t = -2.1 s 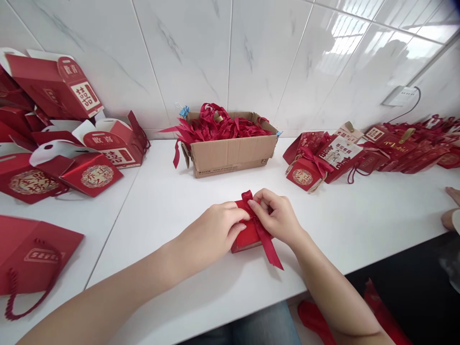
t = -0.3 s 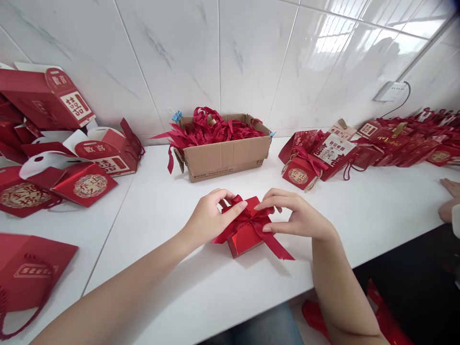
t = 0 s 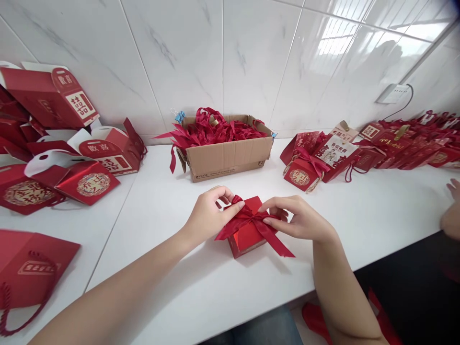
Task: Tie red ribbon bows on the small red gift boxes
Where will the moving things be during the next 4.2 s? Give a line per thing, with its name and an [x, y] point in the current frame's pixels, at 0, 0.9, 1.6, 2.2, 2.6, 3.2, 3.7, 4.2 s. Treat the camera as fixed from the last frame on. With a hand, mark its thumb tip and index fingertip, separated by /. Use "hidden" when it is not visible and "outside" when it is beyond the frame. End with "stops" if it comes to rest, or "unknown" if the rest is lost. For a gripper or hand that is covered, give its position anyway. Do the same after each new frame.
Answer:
left hand: [242, 202]/[236, 206] [237, 202]/[229, 210] [239, 201]/[229, 210] [237, 201]/[229, 210] [240, 203]/[231, 188] [252, 219]/[255, 217] [253, 222]/[251, 224] [254, 223]/[251, 224]
right hand: [267, 220]/[261, 218] [268, 227]/[265, 231] [272, 230]/[242, 225] [269, 232]/[242, 227] [268, 224]/[253, 212] [272, 233]/[281, 222] [271, 217]/[282, 222] [273, 217]/[281, 221]

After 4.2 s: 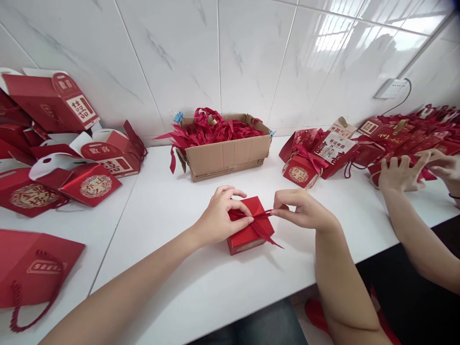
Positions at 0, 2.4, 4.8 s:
red gift box with ribbon bow: [248, 228] [327, 205] [345, 183]
red gift box with cord handle: [34, 268] [34, 268] [164, 245]
left hand: [252, 219]/[250, 221] [233, 262]/[236, 248] [162, 274]/[103, 234]
right hand: [271, 212]/[279, 217] [326, 216]/[337, 199] unknown

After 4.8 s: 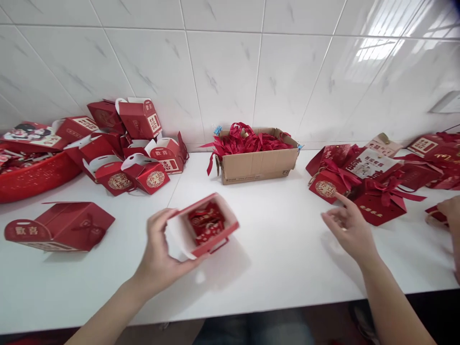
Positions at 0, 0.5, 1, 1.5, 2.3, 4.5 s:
red gift box with cord handle: [204, 227] [267, 219] [265, 215] [264, 214] [265, 215] [265, 211]
left hand: [202, 248]/[175, 207] [257, 245]/[249, 201] [257, 211]/[261, 201] [257, 207]/[259, 208] [260, 224]/[266, 208] [258, 220]/[272, 214]

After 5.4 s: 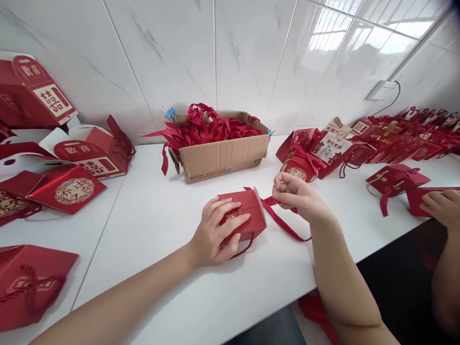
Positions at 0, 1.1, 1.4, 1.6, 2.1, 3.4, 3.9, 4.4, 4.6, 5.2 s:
red gift box with cord handle: [242, 217] [244, 217] [247, 219] [245, 220] [247, 223] [245, 226] stops
red satin ribbon: [280, 217] [279, 214] [278, 214] [275, 214] [244, 190] [221, 205] [225, 199] [224, 198] [220, 193] [177, 170]
left hand: [233, 233]/[249, 218] [234, 234]/[247, 218] [245, 195]/[247, 195] [256, 193]/[247, 205] [239, 183]/[230, 198] [232, 227]/[218, 221] [229, 201]/[222, 207] [225, 193]/[221, 200] [216, 181]/[210, 191] [89, 128]/[93, 126]
right hand: [274, 195]/[281, 190] [268, 193]/[277, 189] [264, 193]/[266, 187] [262, 193]/[261, 185] [249, 196]/[240, 188] [232, 201]/[244, 217] [229, 200]/[232, 213] [220, 217]/[221, 193] [222, 219]/[225, 200] [240, 213]/[228, 204]

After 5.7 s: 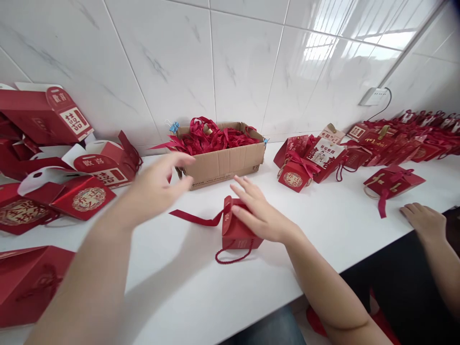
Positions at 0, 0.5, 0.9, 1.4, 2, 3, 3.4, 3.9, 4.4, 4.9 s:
red satin ribbon: [203, 219] [219, 211] [242, 212] [269, 207] [275, 205] [264, 203] [256, 204] [249, 195] [243, 194] [212, 197]
left hand: [187, 179]/[188, 162] [218, 219]/[219, 205] [219, 222]/[211, 221] [226, 220]/[222, 201] [232, 215]/[231, 215] [246, 227]/[239, 213] [240, 224]/[238, 213] [242, 226]/[243, 196] [233, 210]/[236, 190] [180, 177]/[176, 177]
right hand: [236, 207]/[229, 188] [271, 216]/[265, 203] [273, 208]/[278, 219] [288, 195]/[284, 206] [299, 197]/[294, 199] [277, 193]/[265, 201] [260, 193]/[253, 207] [243, 188]/[242, 202] [241, 187]/[233, 188] [246, 185]/[236, 187]

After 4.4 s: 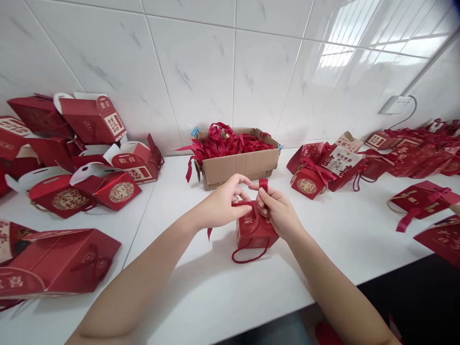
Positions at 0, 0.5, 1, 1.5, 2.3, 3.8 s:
red gift box with cord handle: [255, 227] [256, 226] [257, 225] [259, 220] [259, 220] [266, 223]
red satin ribbon: [260, 195] [232, 195] [263, 189] [261, 176] [259, 155] [267, 162]
left hand: [251, 209]/[254, 190] [209, 175]/[205, 175] [295, 161]/[289, 161] [258, 144]/[257, 147] [270, 139]/[276, 133] [273, 152]/[277, 159]
right hand: [259, 188]/[250, 189] [264, 186]/[253, 188] [266, 186]/[253, 188] [268, 163]/[263, 177] [263, 181]/[266, 189] [277, 183]/[297, 197]

